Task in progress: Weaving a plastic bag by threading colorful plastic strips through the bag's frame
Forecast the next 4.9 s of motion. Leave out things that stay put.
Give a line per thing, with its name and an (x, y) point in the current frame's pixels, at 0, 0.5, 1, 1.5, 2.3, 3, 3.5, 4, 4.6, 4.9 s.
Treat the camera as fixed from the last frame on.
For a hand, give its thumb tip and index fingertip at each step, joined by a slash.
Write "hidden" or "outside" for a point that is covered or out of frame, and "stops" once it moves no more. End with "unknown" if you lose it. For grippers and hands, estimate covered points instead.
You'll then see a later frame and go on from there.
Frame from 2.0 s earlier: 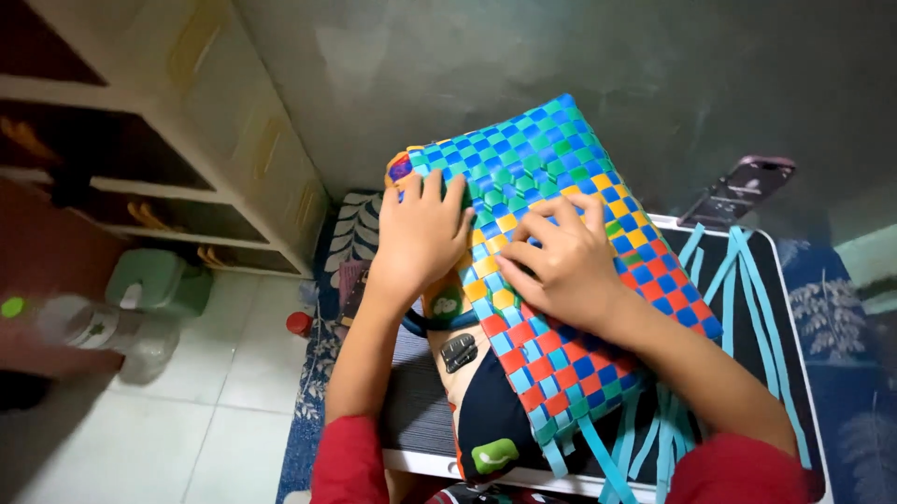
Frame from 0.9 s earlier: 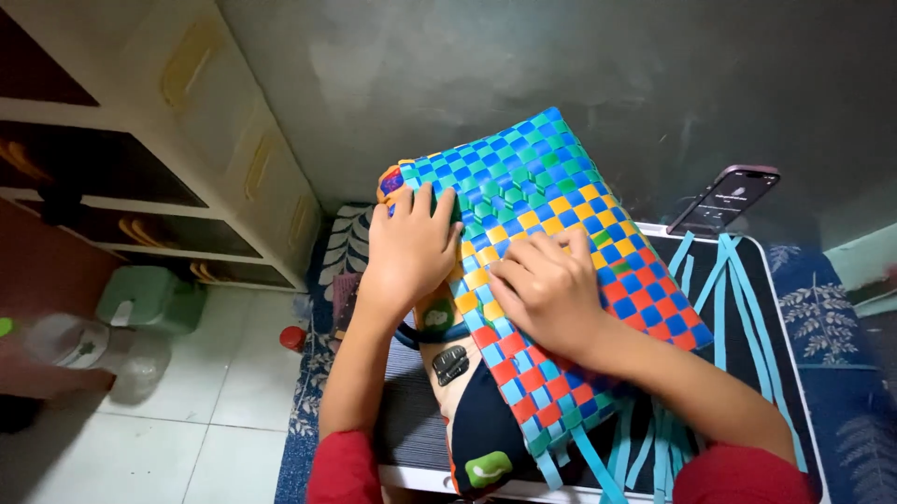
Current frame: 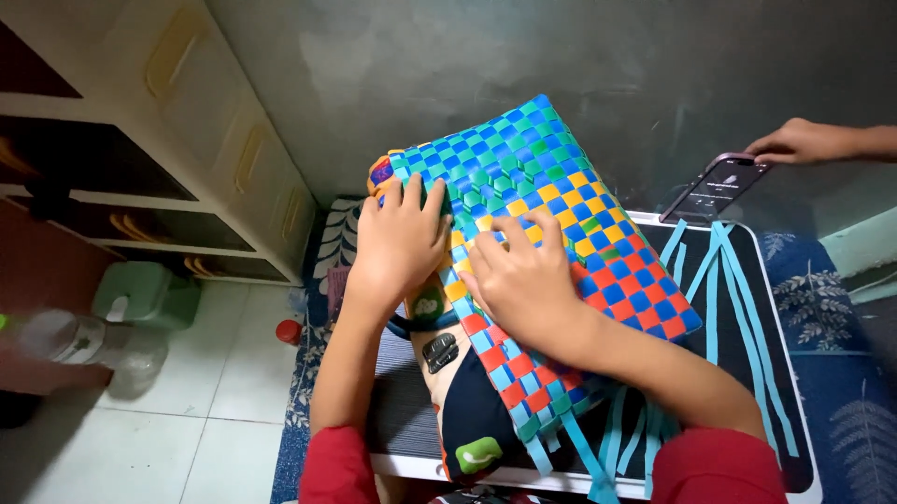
colorful woven plastic bag: (541, 263) (540, 258) (539, 260) (541, 261) (538, 253) (535, 247) (534, 249) (533, 246) (543, 267) (531, 268)
left hand: (446, 216)/(441, 181) (448, 216)/(442, 183) (447, 218)/(442, 183) (459, 222)/(451, 201) (461, 210)/(458, 213) (462, 218)/(453, 216) (463, 218)/(456, 215) (459, 218)/(451, 215) (468, 226)/(469, 199) (454, 225)/(454, 208)
right hand: (465, 266)/(478, 254) (477, 253)/(485, 250) (511, 254)/(487, 250) (494, 255)/(483, 256) (768, 22)/(762, 22) unknown

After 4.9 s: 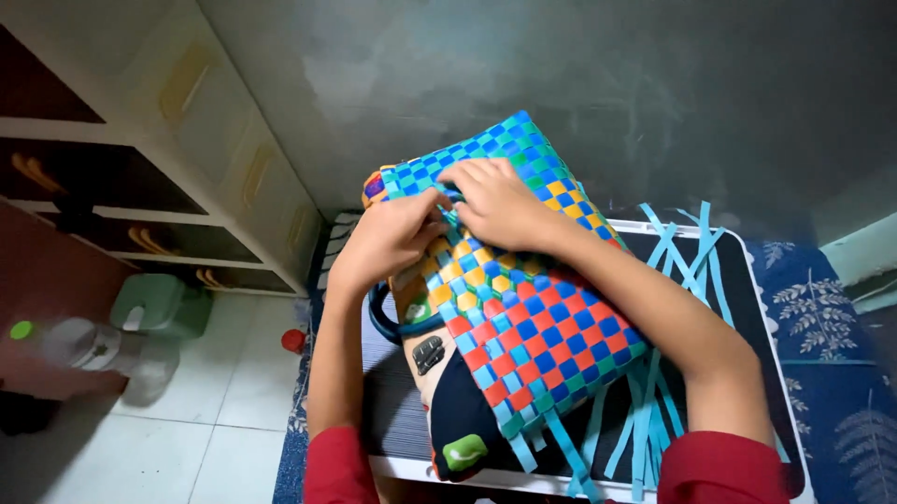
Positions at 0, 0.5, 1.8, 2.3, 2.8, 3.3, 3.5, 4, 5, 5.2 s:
colorful woven plastic bag: (513, 272) (516, 268) (524, 266) (520, 254) (522, 262) (523, 267) stops
light blue plastic weaving strip: (496, 328) (496, 318) (497, 319) (484, 305) (495, 307) stops
left hand: (439, 232)/(439, 216) (429, 205)/(418, 182) (426, 215)/(421, 194) (373, 204)/(378, 222) (403, 229)/(404, 248) (353, 411)/(357, 404) (306, 489)/(320, 464) (393, 168)/(390, 187) (429, 176)/(427, 168) (429, 176)/(428, 168)
right hand: (460, 207)/(440, 177) (449, 244)/(456, 232) (449, 236)/(459, 202) (448, 228)/(441, 210) (446, 228)/(442, 217) (444, 229)/(447, 224) (447, 229)/(456, 231) (458, 240)/(462, 236) (455, 234)/(457, 231) (457, 235)/(460, 238)

